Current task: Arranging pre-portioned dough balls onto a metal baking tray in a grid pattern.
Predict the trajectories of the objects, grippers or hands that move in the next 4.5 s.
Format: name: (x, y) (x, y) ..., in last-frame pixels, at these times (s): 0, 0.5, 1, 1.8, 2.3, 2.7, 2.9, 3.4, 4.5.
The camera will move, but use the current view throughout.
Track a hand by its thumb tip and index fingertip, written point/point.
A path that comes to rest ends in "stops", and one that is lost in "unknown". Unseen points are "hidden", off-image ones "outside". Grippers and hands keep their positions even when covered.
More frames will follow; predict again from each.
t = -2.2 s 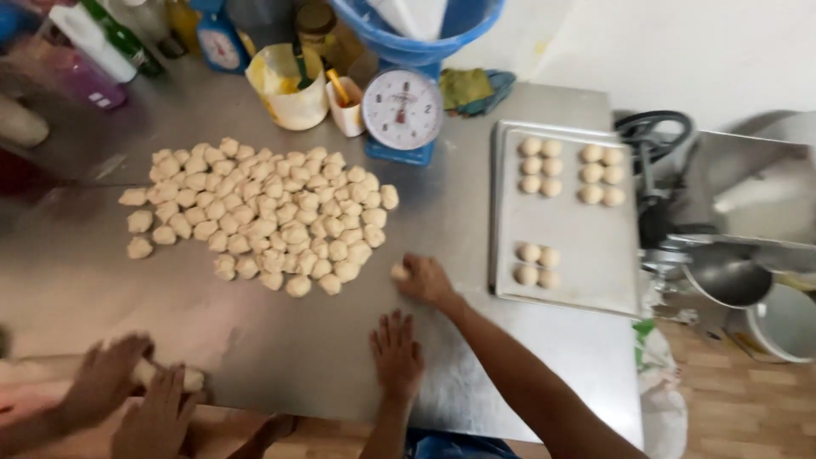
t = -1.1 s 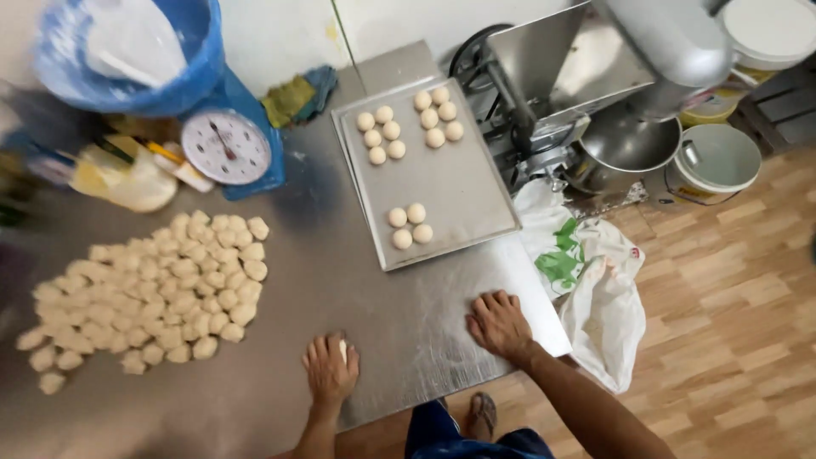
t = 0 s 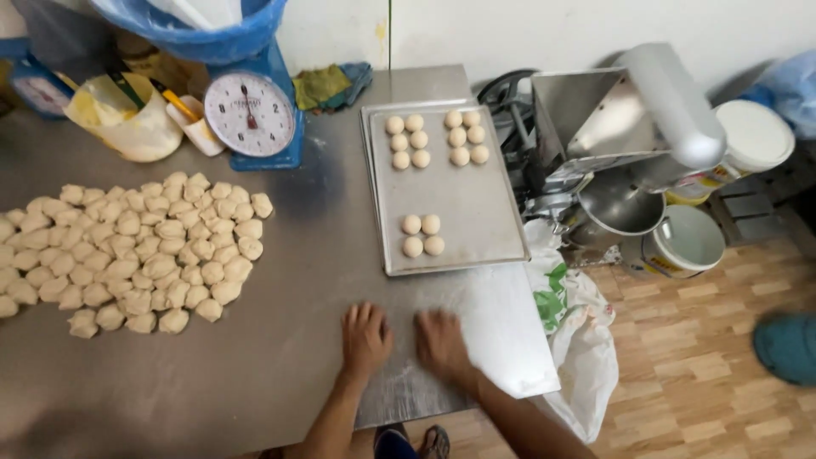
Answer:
round dough ball: hidden hidden (342, 345) hidden hidden hidden (369, 346) (368, 291) (410, 208)
round dough ball: hidden hidden hidden hidden hidden hidden hidden (469, 278) (428, 204)
left hand: (383, 328)/(379, 325) (367, 321)/(360, 315) (352, 337)/(347, 332) (374, 312)/(370, 307) (380, 314)/(376, 311) (377, 332)/(372, 331) (386, 355)/(364, 335) (378, 295)/(362, 282) (402, 211)/(411, 196)
right hand: (426, 338)/(421, 324) (460, 307)/(461, 300) (474, 324)/(472, 312) (448, 311)/(447, 304) (458, 310)/(455, 303) (473, 312)/(473, 295) (473, 335)/(484, 304) (469, 285)/(471, 264) (433, 202)/(419, 186)

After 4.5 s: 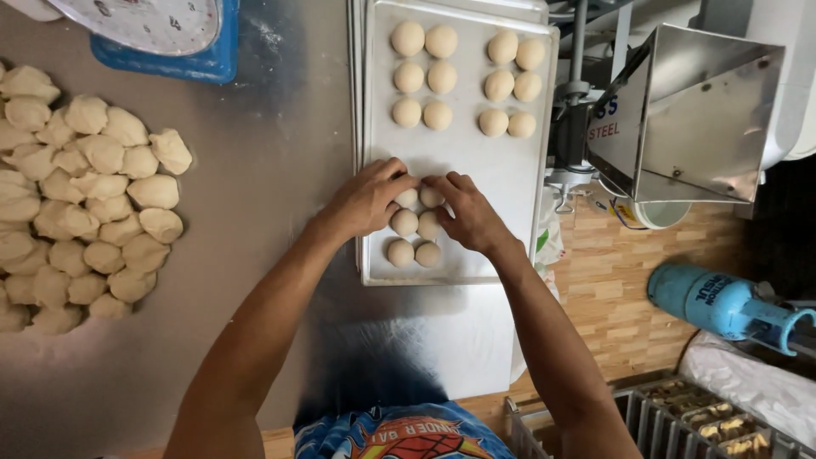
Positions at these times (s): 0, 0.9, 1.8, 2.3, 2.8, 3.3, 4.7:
round dough ball: (431, 224) (431, 224) (431, 224) hidden hidden hidden (433, 245)
left hand: (395, 208)/(412, 190) (396, 199)/(396, 174) (324, 421)/(319, 405) (313, 432)/(295, 395) (305, 444)/(291, 403) (305, 445)/(292, 405) (307, 437)/(294, 400)
right hand: (441, 210)/(425, 179) (464, 198)/(455, 174) (433, 357)/(422, 342) (392, 249)/(422, 228) (399, 236)/(414, 228) (389, 246)/(409, 223) (432, 250)/(444, 232)

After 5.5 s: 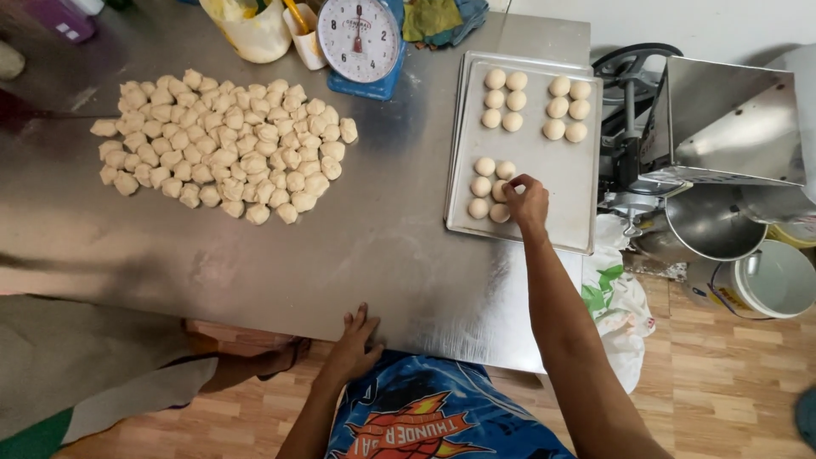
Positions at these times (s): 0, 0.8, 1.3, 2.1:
left hand: (383, 347)/(379, 319) (380, 345)/(378, 316) (382, 344)/(378, 315) (322, 267)/(304, 243)
right hand: (507, 186)/(509, 189) (498, 217)/(511, 209) (498, 212)/(516, 202) (370, 196)/(368, 172)

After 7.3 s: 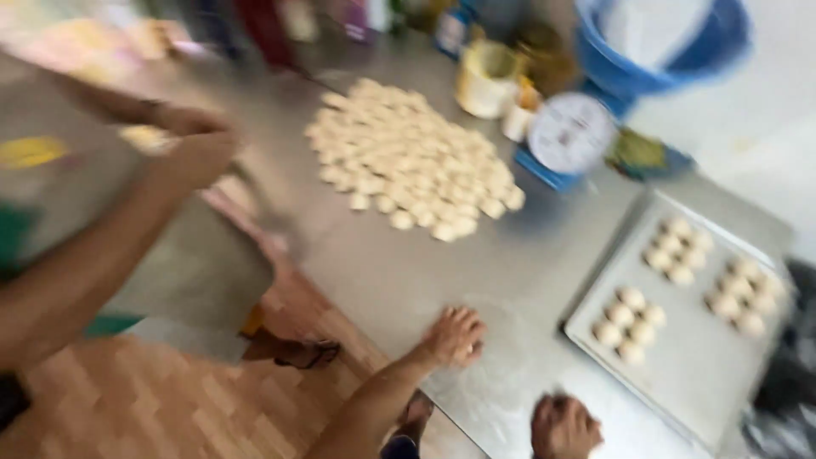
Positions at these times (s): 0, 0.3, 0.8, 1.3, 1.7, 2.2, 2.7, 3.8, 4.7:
round dough ball: hidden hidden hidden hidden hidden hidden (457, 331) (452, 341) (473, 354)
left hand: (482, 349)/(480, 334) (522, 354)/(514, 348) (484, 348)/(479, 341) (460, 358)/(460, 348) (509, 357)/(507, 350) (495, 332)/(490, 324) (476, 328)/(472, 322) (470, 347)/(469, 340) (489, 369)/(491, 336)
right hand: (550, 398)/(557, 412) (541, 383)/(549, 390) (563, 413)/(572, 411) (559, 446)/(563, 441) (519, 386)/(520, 378) (564, 384)/(569, 375) (571, 416)/(577, 408) (590, 436)/(590, 441) (568, 437)/(607, 424)

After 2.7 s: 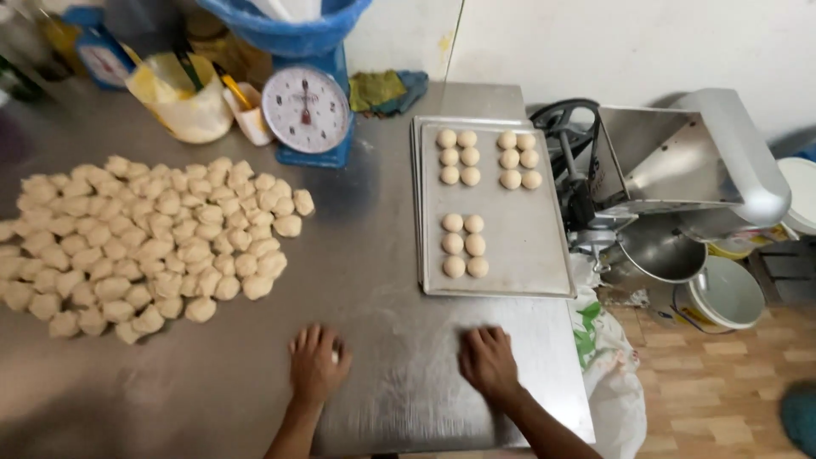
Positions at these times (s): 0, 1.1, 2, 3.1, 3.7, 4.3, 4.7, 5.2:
round dough ball: (334, 356) (337, 370) (362, 365) (525, 270) (521, 271) (519, 273) (529, 264) (522, 268)
round dough ball: hidden hidden (482, 354) (544, 272) (541, 275) (541, 272) stops
left hand: (344, 345)/(336, 343) (351, 367)/(345, 361) (378, 372)/(360, 343) (542, 279)/(536, 244) (533, 277)/(527, 248) (531, 278)/(528, 252) (543, 274)/(540, 239) (537, 290)/(534, 249)
right hand: (463, 350)/(464, 340) (484, 357)/(486, 360) (471, 371)/(490, 334) (551, 284)/(553, 247) (550, 283)/(552, 255) (549, 279)/(552, 254) (560, 270)/(562, 243) (580, 253)/(579, 238)

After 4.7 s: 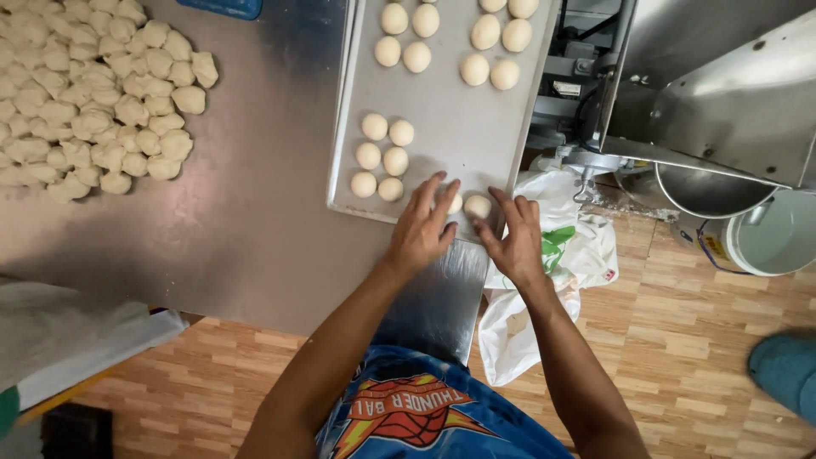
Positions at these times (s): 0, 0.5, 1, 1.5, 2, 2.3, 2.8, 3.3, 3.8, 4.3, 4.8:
soft dough piece: hidden hidden hidden (144, 178) (112, 251) (135, 331) (179, 279) (194, 270) (208, 263) (221, 256) (229, 272)
soft dough piece: hidden hidden hidden (177, 147) (178, 236) (242, 334) (369, 306) hidden hidden hidden hidden
left hand: (454, 223)/(458, 182) (428, 246)/(429, 204) (218, 236)/(196, 216) (158, 183)/(139, 176) (106, 253)/(101, 243) (123, 325)/(120, 317) (189, 286)/(172, 278) (275, 267)/(272, 258) (270, 255)/(263, 250) (233, 247)/(224, 239) (243, 271)/(235, 264)
right hand: (475, 223)/(490, 189) (493, 216)/(497, 197) (301, 240)/(290, 220) (161, 154)/(187, 143) (162, 242)/(168, 207) (221, 334)/(221, 331) (363, 310)/(374, 302) (334, 279)/(332, 262) (335, 267)/(339, 257) (359, 280)/(361, 261) (366, 287)/(363, 280)

